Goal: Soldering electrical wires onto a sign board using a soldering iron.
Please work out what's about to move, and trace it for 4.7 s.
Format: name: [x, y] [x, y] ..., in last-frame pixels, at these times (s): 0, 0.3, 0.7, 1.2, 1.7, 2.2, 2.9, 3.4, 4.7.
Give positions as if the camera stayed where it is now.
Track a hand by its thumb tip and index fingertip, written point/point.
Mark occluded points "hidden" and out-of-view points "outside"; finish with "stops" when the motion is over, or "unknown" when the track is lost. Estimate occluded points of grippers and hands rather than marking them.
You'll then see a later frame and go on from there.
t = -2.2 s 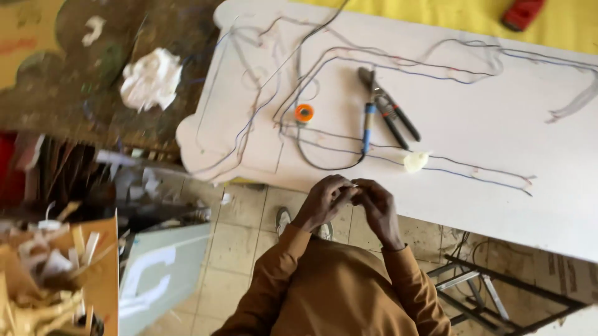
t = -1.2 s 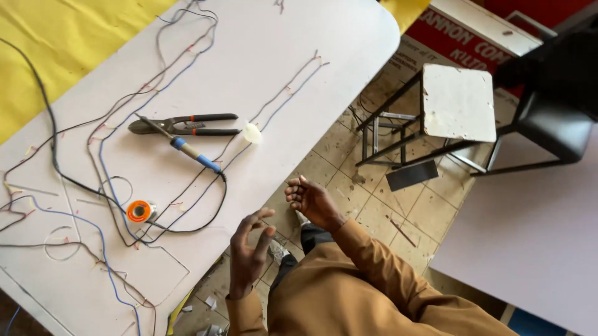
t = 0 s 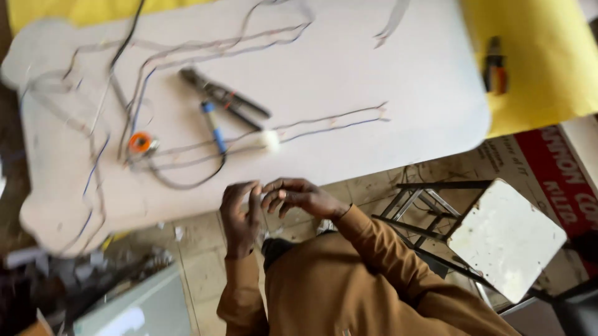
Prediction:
small translucent white glue bottle: [268, 141] [268, 141] [268, 141] [268, 141] [268, 141] [268, 141] [268, 141] [268, 141] [143, 216]
thin blue electrical wire: [91, 210] [91, 210] [91, 210] [75, 217] [74, 211] [77, 206] [69, 203] stops
left hand: [256, 188]/[257, 181] [202, 196]/[203, 188] [77, 223]/[77, 215] [75, 222]/[63, 215] [75, 223]/[67, 215] [74, 222]/[74, 212] [67, 220]/[67, 208] [71, 225]/[68, 211] [76, 228]/[75, 212]
right hand: [280, 194]/[263, 190] [233, 198]/[222, 199] [132, 254]/[129, 262] [104, 245]/[108, 248] [112, 207]/[110, 208] [100, 208]/[98, 210] [81, 219]/[68, 214] [81, 219]/[69, 215] [123, 223]/[139, 202]

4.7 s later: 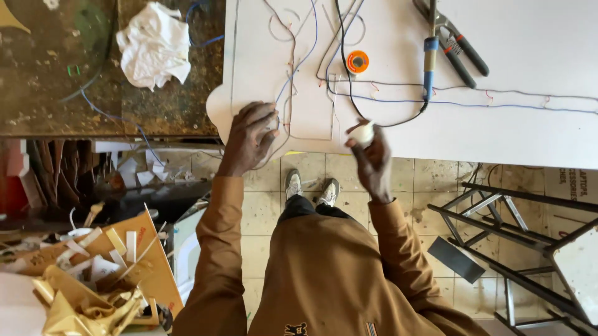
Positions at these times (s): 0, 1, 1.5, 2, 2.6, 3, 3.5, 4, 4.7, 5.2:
small translucent white glue bottle: [362, 134] [295, 132] [295, 132] [325, 124] [335, 130] [329, 122] [327, 124] stops
right hand: [347, 137]/[357, 119] [287, 141]/[302, 133] [281, 141]/[295, 131] [310, 131]/[319, 108] [318, 131]/[327, 123] [318, 119]/[325, 115] [313, 118]/[321, 113] [311, 121]/[321, 114] stops

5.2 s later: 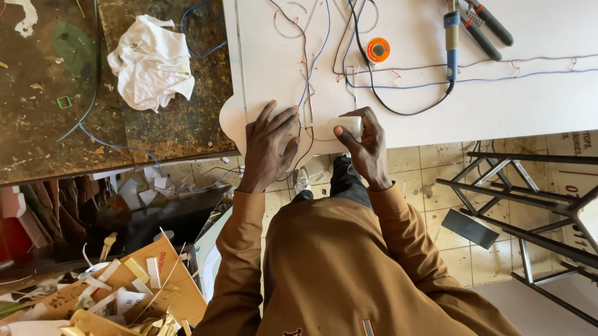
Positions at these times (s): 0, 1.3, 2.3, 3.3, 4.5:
small translucent white glue bottle: [346, 126] [347, 134] [350, 136] [308, 120] [305, 117]
right hand: [337, 126]/[343, 118] [340, 134]/[344, 128] [344, 136]/[347, 129] [303, 126]/[304, 109] [305, 121]/[301, 106]

